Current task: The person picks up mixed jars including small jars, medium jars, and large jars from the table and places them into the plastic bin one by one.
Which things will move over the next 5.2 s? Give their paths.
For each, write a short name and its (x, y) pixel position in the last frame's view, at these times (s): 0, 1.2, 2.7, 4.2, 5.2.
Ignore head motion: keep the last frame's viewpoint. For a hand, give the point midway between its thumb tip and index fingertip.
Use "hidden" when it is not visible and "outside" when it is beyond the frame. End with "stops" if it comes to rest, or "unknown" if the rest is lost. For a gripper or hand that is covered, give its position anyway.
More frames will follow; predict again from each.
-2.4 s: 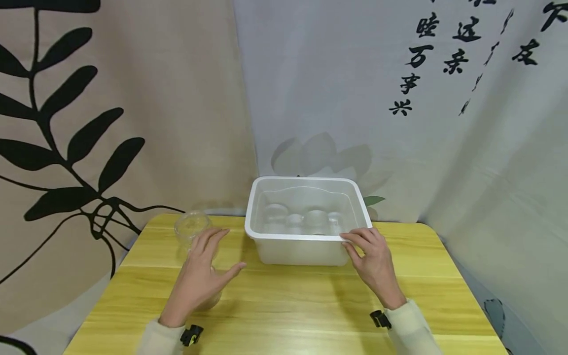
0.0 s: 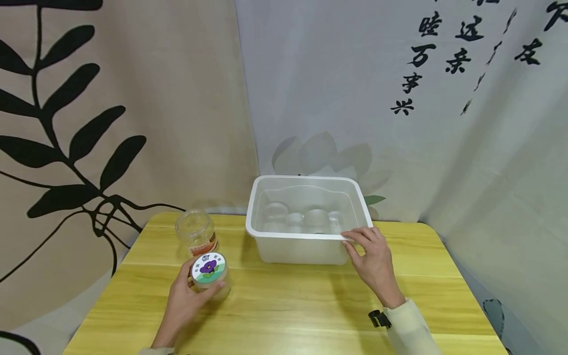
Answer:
small jar with purple flower lid: (210, 274) (219, 240) (261, 190) (341, 223) (341, 223)
left hand: (207, 267) (216, 236) (256, 187) (211, 205) (184, 222)

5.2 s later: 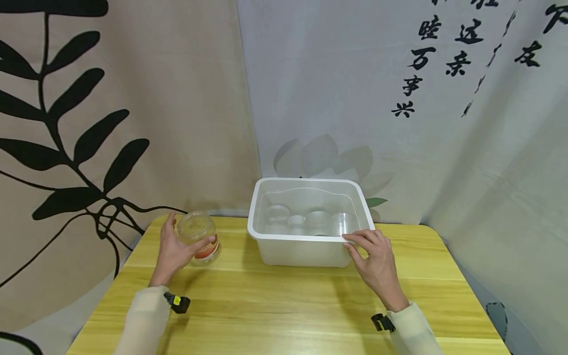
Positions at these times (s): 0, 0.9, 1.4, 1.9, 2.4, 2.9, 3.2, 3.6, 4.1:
large clear jar with orange label: (199, 238) (199, 238) (203, 234) (208, 223) (214, 214) (219, 205) (224, 198) (243, 190) (267, 195)
left hand: (187, 223) (190, 229) (194, 225) (201, 216) (207, 207) (212, 198) (218, 192) (237, 182) (261, 182)

